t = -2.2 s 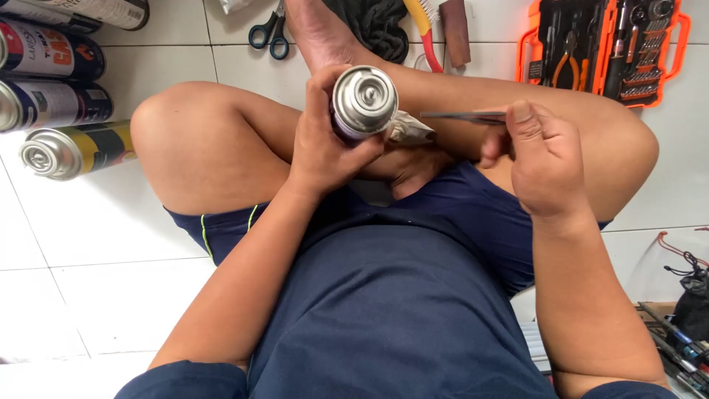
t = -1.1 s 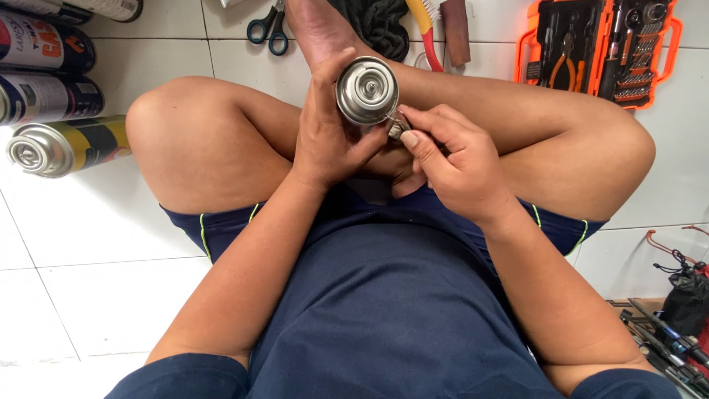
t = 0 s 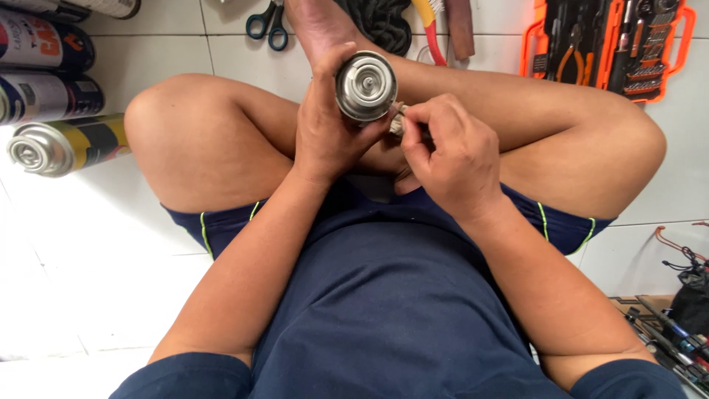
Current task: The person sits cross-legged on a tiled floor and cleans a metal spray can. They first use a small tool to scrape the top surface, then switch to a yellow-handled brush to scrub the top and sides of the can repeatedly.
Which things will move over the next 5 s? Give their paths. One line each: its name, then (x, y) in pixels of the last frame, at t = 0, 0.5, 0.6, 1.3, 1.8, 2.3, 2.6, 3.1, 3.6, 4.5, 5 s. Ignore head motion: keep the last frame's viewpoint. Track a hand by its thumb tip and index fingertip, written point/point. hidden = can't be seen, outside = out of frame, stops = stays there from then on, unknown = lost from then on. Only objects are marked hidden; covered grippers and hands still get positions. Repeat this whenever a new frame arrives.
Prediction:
lilac-labelled metal spray can: (366, 88) (364, 87) (364, 86) (370, 93) (365, 111) (353, 120) (348, 116) (344, 112) stops
black tweezers: (414, 122) (410, 121) (403, 128) (423, 117) (402, 141) (390, 145) (381, 152) (385, 119) (366, 135) (361, 132) (361, 131)
left hand: (396, 111)/(349, 49) (394, 109)/(345, 49) (394, 108)/(346, 50) (386, 118)/(354, 53) (398, 133)/(364, 71) (377, 140)/(336, 83) (363, 140)/(332, 86) (363, 129)/(328, 80) (361, 135)/(325, 78) stops
right hand: (413, 115)/(413, 121) (409, 116)/(411, 121) (406, 123)/(406, 128) (417, 118)/(420, 113) (388, 145)/(394, 138) (385, 143)/(383, 138) (370, 151)/(365, 147) (376, 120)/(377, 120) (359, 139)/(363, 137) (356, 136)/(359, 130) (357, 139)/(358, 127)

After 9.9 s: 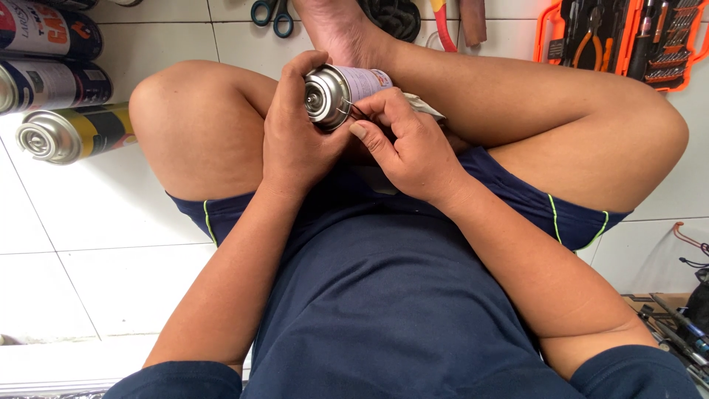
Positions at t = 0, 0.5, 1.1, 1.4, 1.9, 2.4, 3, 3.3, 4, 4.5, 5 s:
right hand: (359, 126)/(361, 112) (359, 127)/(363, 115) (358, 125)/(362, 109) (359, 124)/(363, 109) (358, 122)/(363, 109) (360, 124)/(365, 110) (359, 124)/(364, 111) (359, 124)/(364, 111) (359, 124)/(364, 111) (359, 124)/(367, 105) (365, 125)/(379, 143)

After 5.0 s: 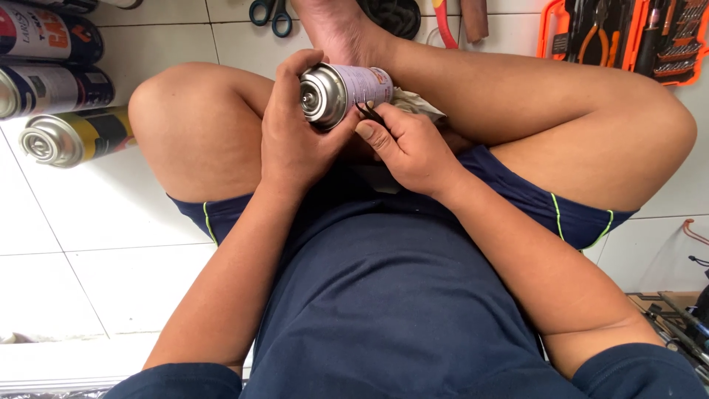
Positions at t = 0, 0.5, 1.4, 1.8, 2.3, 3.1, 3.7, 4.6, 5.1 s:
lilac-labelled metal spray can: (345, 91) (343, 91) (346, 94) (349, 98) (343, 94) (343, 93) (337, 103) (354, 109) (352, 120)
black tweezers: (373, 115) (373, 138) (455, 36) (434, 29) hidden hidden hidden hidden hidden
dark grey cloth: (392, 14) (392, 14) (392, 14) (392, 14) (392, 14) outside (373, 52) (410, 52) (384, 51)
left hand: (353, 110)/(317, 56) (358, 111)/(318, 57) (368, 110)/(323, 59) (372, 119)/(330, 64) (369, 114)/(325, 60) (374, 120)/(323, 56) (361, 123)/(335, 69) (381, 134)/(350, 73) (371, 155)/(353, 79)
right hand: (363, 124)/(378, 142) (354, 139)/(348, 128) (433, 29)/(428, 26) (443, 35)/(438, 29) (425, 5)/(438, 11) outside (364, 113)/(364, 101) (442, 0)/outside (370, 97)/(353, 81)

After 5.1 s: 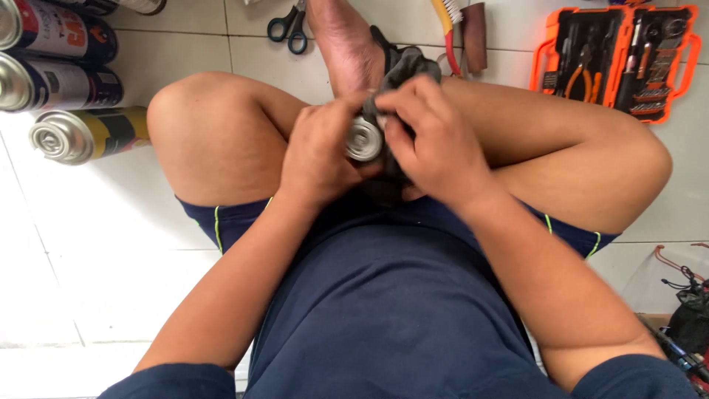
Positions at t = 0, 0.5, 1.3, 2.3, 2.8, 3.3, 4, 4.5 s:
lilac-labelled metal spray can: (366, 135) (367, 118) (369, 118) (392, 132) (397, 144) (399, 145) (392, 132) (388, 128)
yellow and red brush: (448, 27) (448, 27) (468, 58) (433, 120) (403, 120) (402, 112) (441, 130) (427, 109)
left hand: (380, 170)/(371, 98) (392, 143)/(365, 83) (396, 142)/(371, 83) (413, 159)/(393, 96) (406, 174)/(396, 97) (407, 173)/(411, 97) (408, 172)/(405, 97) (404, 160)/(399, 92)
right hand: (388, 116)/(374, 100) (427, 4)/(430, 5) (464, 88)/(501, 7) (446, 144)/(427, 93) (418, 121)/(375, 109) (414, 99)/(385, 107) (439, 149)/(437, 110) (426, 124)/(424, 86)

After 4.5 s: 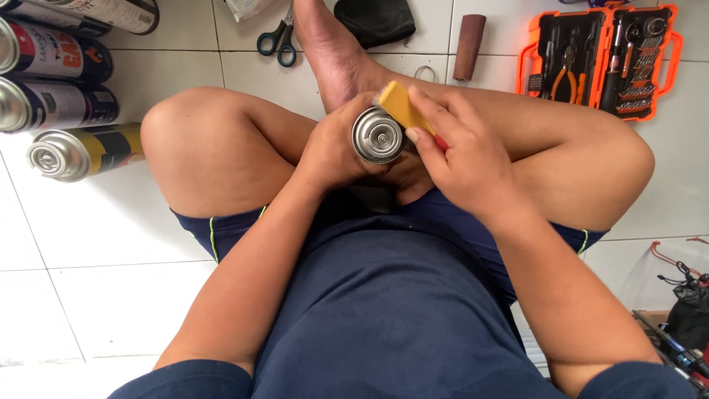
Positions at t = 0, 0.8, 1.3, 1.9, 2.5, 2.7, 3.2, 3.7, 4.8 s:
lilac-labelled metal spray can: (378, 134) (372, 123) (370, 117) (377, 113) (394, 145) (394, 147) (397, 157) (364, 105) (357, 91)
yellow and red brush: (412, 115) (432, 144) (411, 143) (355, 147) (444, 100) (419, 109) (383, 139) (442, 116) (376, 122)
left hand: (394, 165)/(386, 100) (394, 157)/(380, 91) (391, 142)/(373, 87) (378, 133)/(376, 95) (400, 178)/(401, 115) (401, 173)/(391, 115) (395, 176)/(392, 110) (397, 129)/(364, 80) (376, 123)/(353, 79)
right hand: (413, 129)/(408, 93) (441, 160)/(435, 126) (423, 147)/(406, 132) (368, 166)/(361, 133) (438, 122)/(442, 75) (424, 114)/(423, 105) (408, 211)/(390, 140) (443, 136)/(450, 91) (384, 135)/(379, 100)

